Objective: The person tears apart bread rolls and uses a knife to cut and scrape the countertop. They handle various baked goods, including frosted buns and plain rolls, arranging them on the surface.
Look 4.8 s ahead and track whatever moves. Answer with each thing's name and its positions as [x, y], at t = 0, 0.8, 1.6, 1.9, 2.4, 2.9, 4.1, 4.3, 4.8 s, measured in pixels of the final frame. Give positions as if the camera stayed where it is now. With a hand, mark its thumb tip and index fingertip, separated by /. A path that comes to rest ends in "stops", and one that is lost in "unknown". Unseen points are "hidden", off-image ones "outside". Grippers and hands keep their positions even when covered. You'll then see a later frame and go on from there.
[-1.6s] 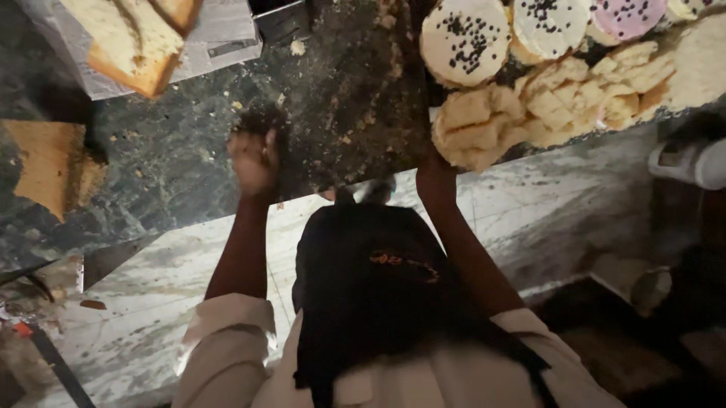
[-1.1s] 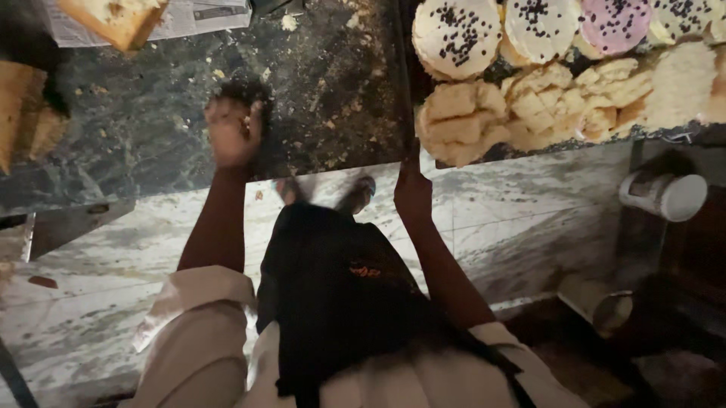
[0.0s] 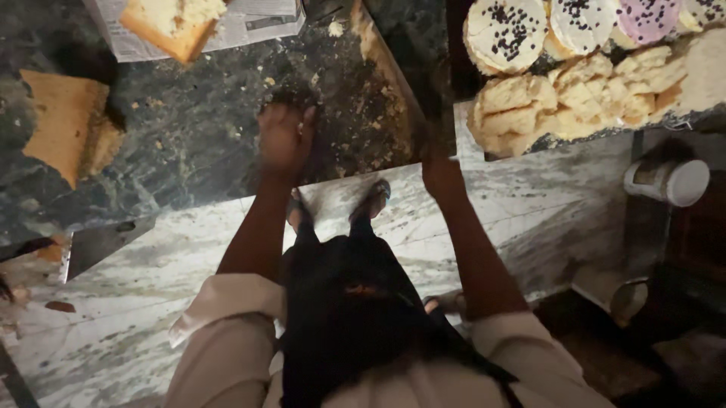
long knife with dark handle: [395, 85] [420, 133] [412, 167] [417, 167] [413, 184] [423, 192] [375, 156] [282, 255] [420, 165]
left hand: [311, 113]/[302, 116] [305, 108]/[272, 75] [359, 147]/[344, 118] [342, 139]/[342, 121] [318, 141]/[317, 132] [111, 183]/[93, 180] [296, 214]/[325, 210] [243, 261]/[274, 242] [199, 375]/[213, 379]
right hand: [422, 152]/[428, 133] [436, 218]/[441, 192] [436, 237]/[442, 212] [440, 232]/[445, 207] [439, 240]/[427, 212] [436, 249]/[445, 225] [402, 234]/[407, 203] [360, 283]/[338, 247] [436, 235]/[444, 207]

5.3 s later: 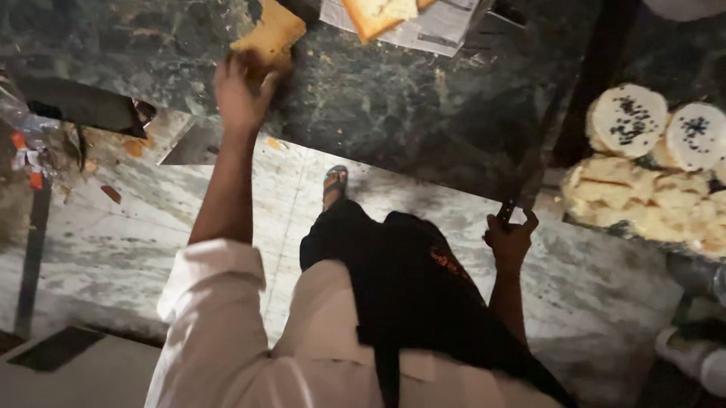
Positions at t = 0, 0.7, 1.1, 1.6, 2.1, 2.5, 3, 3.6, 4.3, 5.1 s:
long knife with dark handle: [538, 153] [408, 174] [389, 142] [392, 140] [392, 121] [388, 125] [383, 137] [437, 162] [367, 99] [357, 129]
large brown sponge cake slab: [270, 36] [387, 98] [392, 99] [395, 100] [406, 105] [404, 103] [407, 102] [425, 95] [405, 89] [405, 89]
small brown sponge cake slab: [215, 5] [215, 5] [215, 5] [215, 5] [215, 5] [215, 5] [215, 5] [215, 5] [348, 86] [351, 91]
left hand: [271, 78]/[236, 51] [376, 124]/[368, 87] [375, 128]/[377, 85] [385, 131]/[390, 88] [394, 134]/[400, 86] [386, 123]/[383, 77] [392, 120]/[388, 75] [399, 115]/[397, 82] [345, 109]/[340, 78] [344, 108]/[341, 67]
right hand: [489, 215]/[521, 208] [397, 212]/[405, 205] [389, 183]/[397, 179] [391, 182]/[397, 177] [387, 197]/[395, 197] [377, 187]/[387, 180] [379, 192]/[388, 190] [416, 206]/[423, 202] [360, 162]/[369, 160] [353, 187]/[361, 188]

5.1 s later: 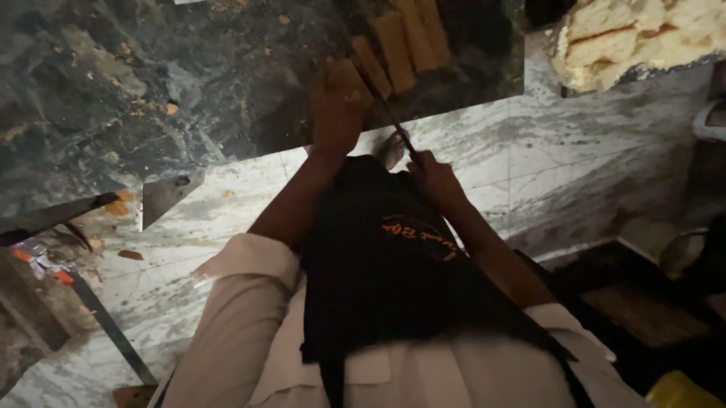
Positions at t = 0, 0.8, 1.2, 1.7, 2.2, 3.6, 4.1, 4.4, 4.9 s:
long knife with dark handle: [380, 100] [452, 79] [446, 5] [483, 51] [483, 51] hidden hidden hidden hidden
bunch of sponge cake strips: hidden [383, 45] [378, 39] [368, 47] [371, 60] [621, 123] outside outside outside
left hand: [357, 98]/[329, 60] [361, 111]/[337, 74] [359, 119]/[332, 73] [352, 89]/[328, 82] [365, 88]/[367, 84] [647, 135]/[659, 119] outside outside outside
right hand: [411, 165]/[419, 159] [451, 154]/[457, 146] [425, 75]/[443, 48] [383, 46]/[393, 33] [382, 69]/[382, 48] [695, 171]/outside outside outside outside

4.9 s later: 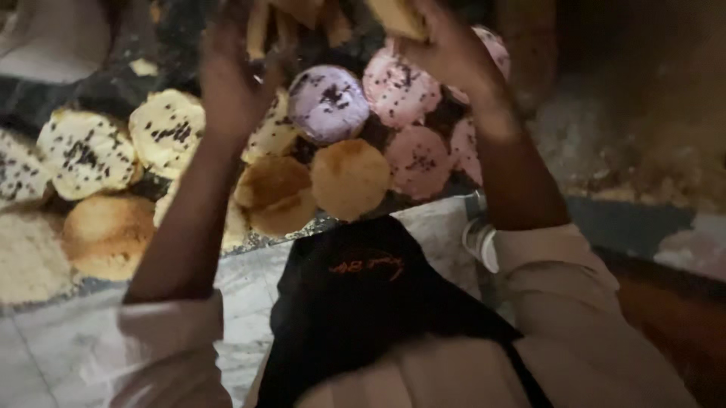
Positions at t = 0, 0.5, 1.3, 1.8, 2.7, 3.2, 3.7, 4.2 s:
bunch of sponge cake strips: [312, 17] [239, 56] stops
sponge cake strip: [395, 16] [423, 124] [448, 158] [443, 161] [407, 162] stops
sponge cake strip: hidden hidden hidden hidden hidden hidden [428, 196] [406, 195]
left hand: [285, 62]/[263, 17] [389, 143]/[392, 113] [404, 153]/[405, 147] [422, 154]/[422, 146] [318, 62]/[298, 34] [314, 99]/[311, 94] [389, 215]/[404, 190] [392, 211]/[403, 192]
right hand: [399, 50]/[399, 15] [430, 136]/[430, 96] [450, 166]/[448, 150] [429, 168]/[442, 133] [455, 164]/[463, 145] [472, 172]/[477, 144] [435, 218]/[437, 185] [417, 205]/[422, 184]

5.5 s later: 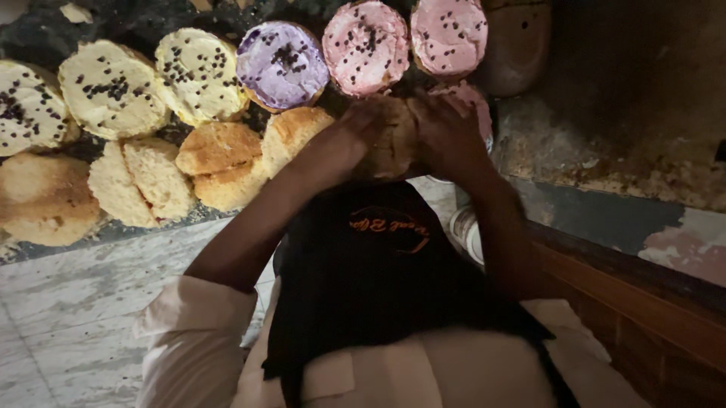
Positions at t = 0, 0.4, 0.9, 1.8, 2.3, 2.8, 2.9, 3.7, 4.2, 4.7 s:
sponge cake strip: [383, 159] [292, 138] stops
sponge cake strip: hidden hidden hidden [408, 96] [406, 84] [379, 79] stops
sponge cake strip: hidden hidden hidden hidden hidden hidden hidden [411, 83] [414, 87] [352, 66]
left hand: [360, 150]/[379, 118] [361, 148]/[372, 116] [226, 14]/outside [405, 100]/[408, 76] [405, 94]/[418, 76] outside outside [372, 132]/[389, 111] [373, 124]/[383, 109] [216, 9]/outside
right hand: [412, 150]/[411, 107] [409, 139]/[400, 110] [426, 129]/[447, 87] [434, 98]/[435, 81] [426, 77]/[425, 61] [447, 75]/[448, 63] [442, 85]/[444, 76] [421, 111]/[423, 90] [418, 101]/[420, 65] [441, 98]/[447, 69]

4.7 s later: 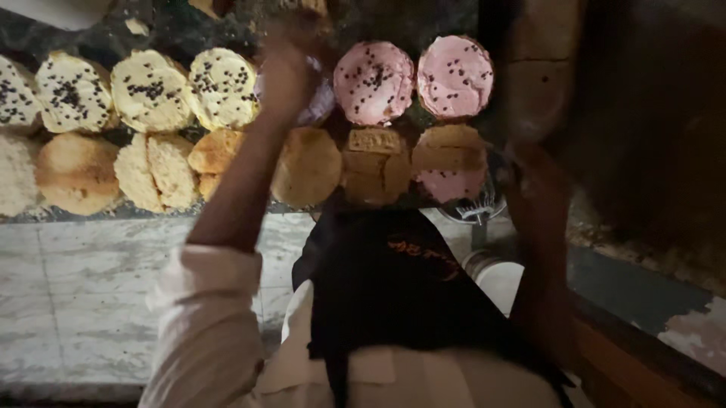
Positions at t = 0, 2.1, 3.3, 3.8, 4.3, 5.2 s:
left hand: [316, 58]/[307, 31] [348, 41]/[352, 14] [438, 179]/[463, 140] [360, 99]/[358, 62] unknown
right hand: [503, 174]/[514, 149] [469, 176]/[483, 162] [457, 163]/[463, 148] [468, 162]/[473, 149] [476, 176]/[480, 170] [458, 195]/[482, 154]

